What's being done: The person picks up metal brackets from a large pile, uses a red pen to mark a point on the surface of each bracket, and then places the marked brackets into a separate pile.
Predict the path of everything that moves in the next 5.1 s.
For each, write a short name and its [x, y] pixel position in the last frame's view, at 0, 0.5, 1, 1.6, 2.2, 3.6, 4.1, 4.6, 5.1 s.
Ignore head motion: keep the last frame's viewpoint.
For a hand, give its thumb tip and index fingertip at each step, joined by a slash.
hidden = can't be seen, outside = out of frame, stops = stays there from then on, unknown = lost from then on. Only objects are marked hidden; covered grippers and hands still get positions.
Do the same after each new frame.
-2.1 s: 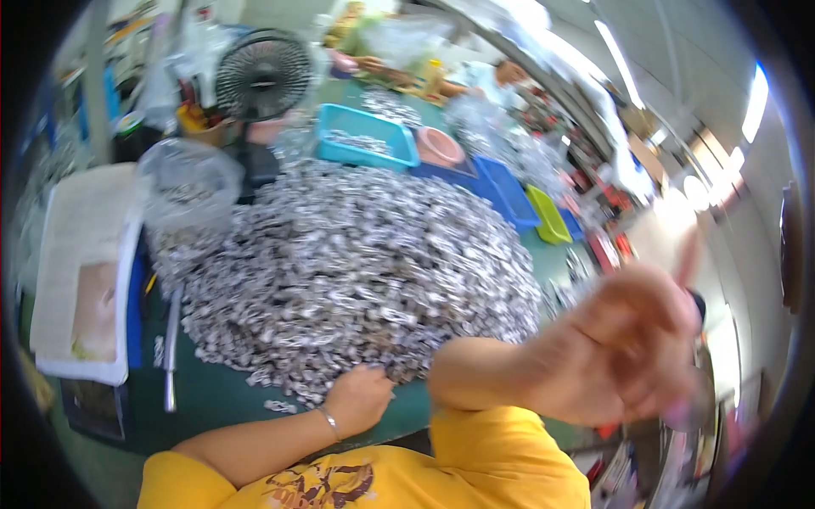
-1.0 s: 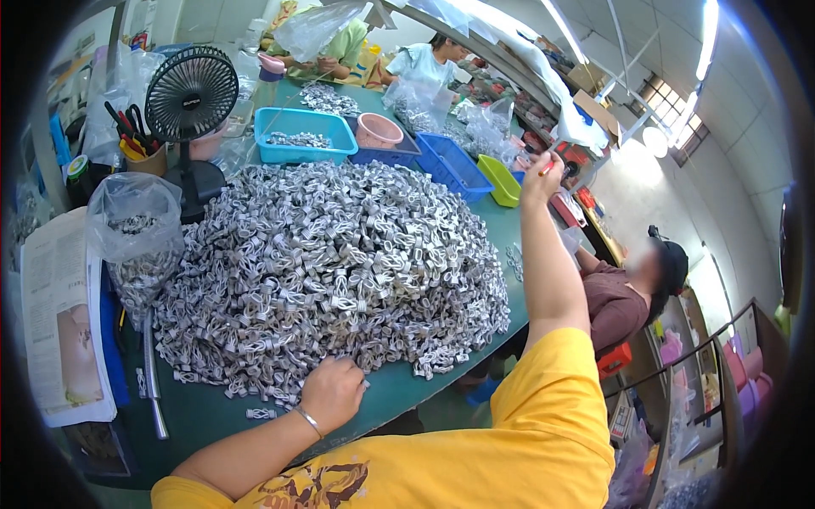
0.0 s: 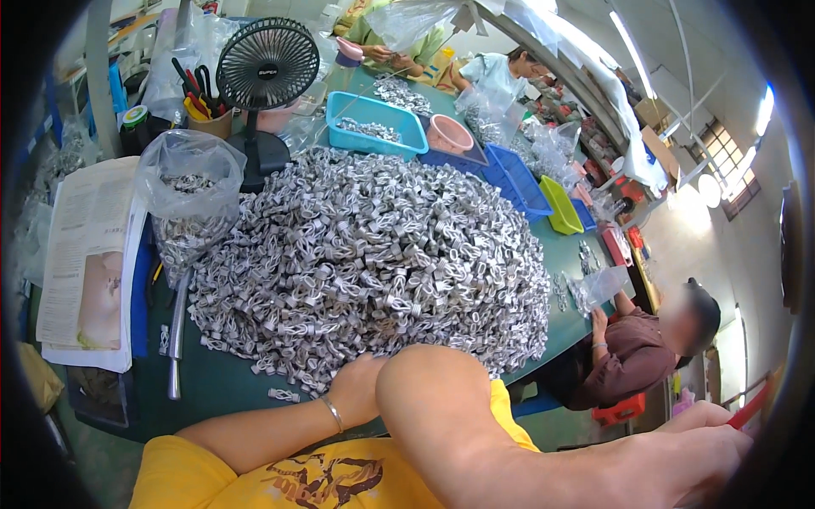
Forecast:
red pencil: [749, 410] [741, 421] [727, 374] [389, 385] [380, 393] [406, 410] [410, 411] [421, 412] [627, 256]
left hand: [393, 385]/[391, 382] [394, 385]/[392, 381] [393, 386]/[391, 385] [402, 370]/[410, 366] [404, 380]/[415, 372] [380, 384]/[386, 380] [375, 384]/[383, 382] [355, 389]/[364, 388] [299, 413]/[303, 412]

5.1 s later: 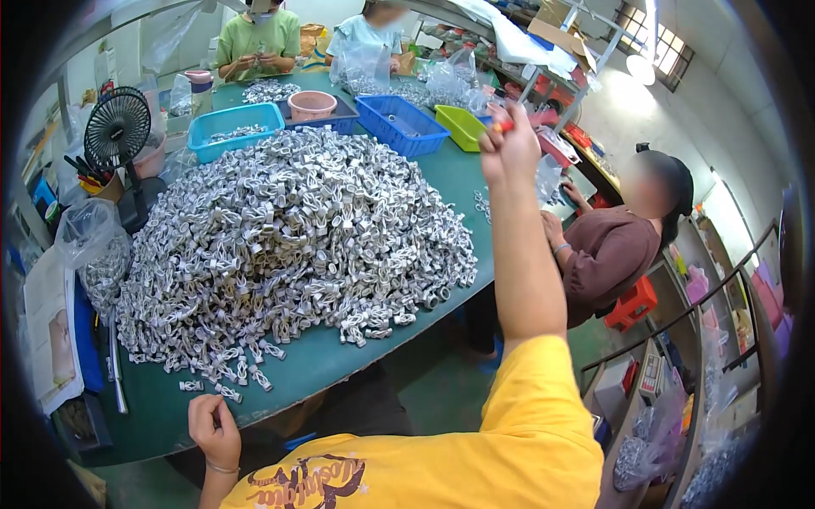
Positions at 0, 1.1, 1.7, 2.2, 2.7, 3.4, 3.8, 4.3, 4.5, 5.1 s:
red pencil: [504, 126] hidden [400, 259] [335, 367] [335, 368] [333, 381] [302, 385] [292, 377] [278, 389] [241, 372]
left hand: [216, 403]/[215, 400] [213, 407]/[219, 405] [218, 403]/[218, 404] [216, 405]/[217, 402] [223, 408]/[218, 394] [254, 406]/[239, 389] [246, 401]/[243, 397] [241, 401]/[236, 396] [210, 391]/[195, 376] [217, 400]/[207, 388]
right hand: [513, 106]/[499, 107] [530, 126]/[528, 129] [353, 251]/[356, 246] [317, 359]/[312, 350] [320, 362]/[314, 353] [316, 368]/[309, 365] [287, 384]/[278, 376] [281, 373]/[268, 368] [268, 382]/[256, 377] [232, 370]/[221, 366]

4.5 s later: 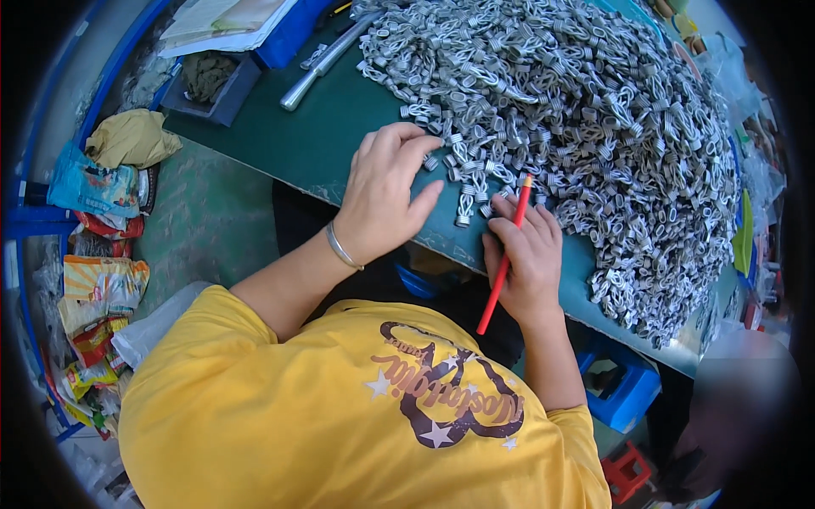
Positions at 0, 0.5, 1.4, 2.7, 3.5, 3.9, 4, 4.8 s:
red pencil: [506, 256] [496, 204] [526, 141] [495, 236] [525, 243] [537, 251] [539, 252] [555, 312]
silver metal bracket: hidden hidden hidden [453, 209] [481, 207] [478, 212] [480, 215] [498, 275]
left hand: [434, 181]/[438, 153] [429, 195]/[434, 176] [455, 242]/[467, 208] [433, 211]/[436, 196] [451, 210]/[451, 194] [455, 216]/[457, 196] [459, 217]/[459, 197] [470, 278]/[477, 256]
right hand: [500, 236]/[501, 223] [484, 191]/[485, 177] [518, 133]/[513, 107] [463, 230]/[485, 215] [489, 225]/[502, 225] [510, 213]/[527, 219] [507, 216]/[528, 220] [500, 290]/[555, 293]

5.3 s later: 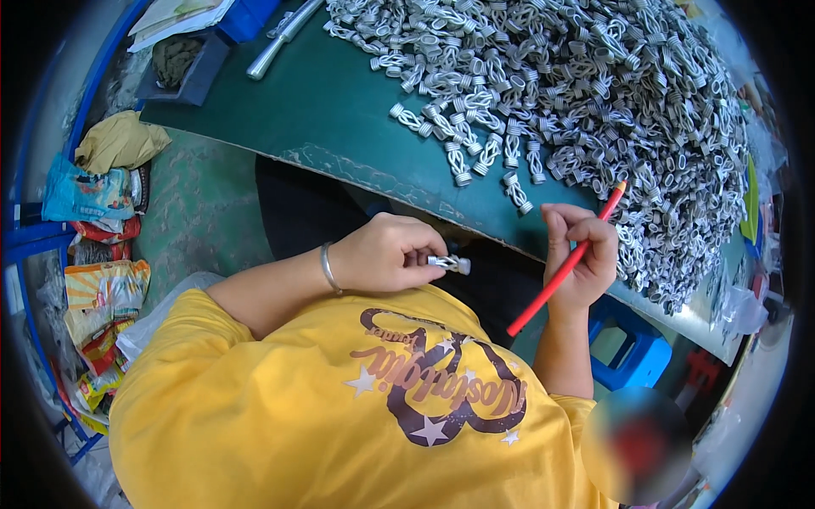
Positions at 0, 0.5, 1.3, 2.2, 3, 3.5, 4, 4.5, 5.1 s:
red pencil: [569, 261] [554, 261] [555, 282] [546, 214] [545, 264] [543, 223] [553, 250] [541, 256] [510, 189]
silver metal bracket: [517, 193] [512, 210] [497, 241] [448, 238] hidden hidden hidden hidden hidden
silver metal bracket: [535, 162] [535, 162] [535, 162] [535, 162] [495, 227] [458, 208] [428, 192] [424, 200] [407, 189]
silver metal bracket: [512, 145] [512, 145] [512, 145] [512, 145] [512, 145] [512, 145] [507, 186] [494, 207] [422, 186]
left hand: [439, 269]/[440, 253] [451, 263]/[464, 227] [463, 247]/[473, 224] [436, 230]/[440, 231] [474, 237]/[490, 208] [445, 187]/[466, 179] [471, 204]/[475, 170] [472, 218]/[475, 192] [444, 188]/[442, 193]
right hand: [546, 215]/[569, 232] [531, 221]/[555, 230] [503, 261]/[559, 261] [537, 197]/[553, 200] [512, 238]/[549, 240] [520, 191]/[546, 205] [527, 200]/[550, 211] [499, 226]/[545, 232] [490, 174]/[515, 175]

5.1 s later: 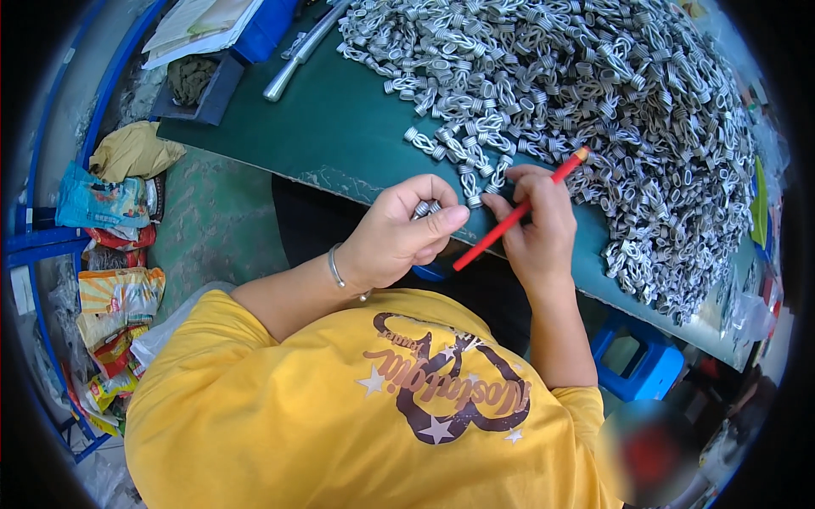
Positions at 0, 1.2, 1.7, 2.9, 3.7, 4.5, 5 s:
red pencil: [521, 210] [554, 278] [525, 244] [531, 235] [559, 262] [530, 280] [460, 191]
silver metal bracket: [422, 211] [435, 221] [418, 237] hidden hidden hidden hidden
silver metal bracket: [436, 210] [456, 216] [433, 235] hidden hidden hidden hidden
silver metal bracket: [498, 176] [501, 230] hidden hidden hidden hidden hidden
silver metal bracket: [470, 186] [470, 186] [470, 186] [422, 278] hidden hidden hidden
silver metal bracket: hidden hidden hidden hidden [495, 218] [481, 227] hidden
left hand: [457, 211]/[455, 215] [478, 235]/[483, 209] [446, 243]/[458, 238] [426, 271]/[440, 269] [459, 275]/[461, 250] [463, 211]/[483, 200] [387, 151]/[391, 135]
right hand: [502, 195]/[526, 196] [509, 254]/[559, 254] [497, 216]/[522, 228] [500, 204]/[529, 214] [523, 221]/[552, 226] [479, 255]/[518, 272] [452, 200]/[464, 184]

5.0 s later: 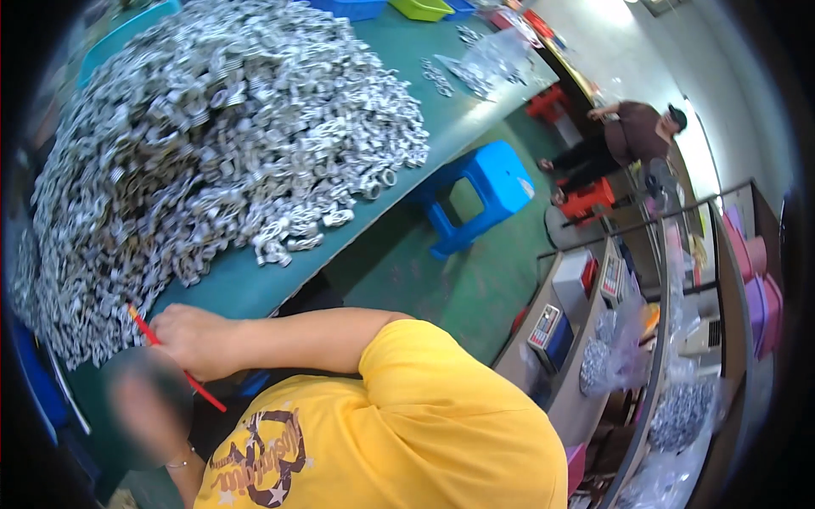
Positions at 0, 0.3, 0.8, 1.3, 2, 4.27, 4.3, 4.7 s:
red pencil: [173, 359] [175, 373] [174, 369] [174, 364] [175, 366] [190, 316] stops
left hand: [143, 377]/[134, 365] [138, 370]/[126, 351] [126, 354]/[109, 360] [128, 362]/[120, 350] [135, 366]/[117, 356] unknown
right hand: [179, 367]/[168, 355] [176, 380]/[162, 368] [175, 381]/[162, 365] [177, 379]/[161, 362] [176, 375]/[163, 360] [182, 341]/[175, 339] stops

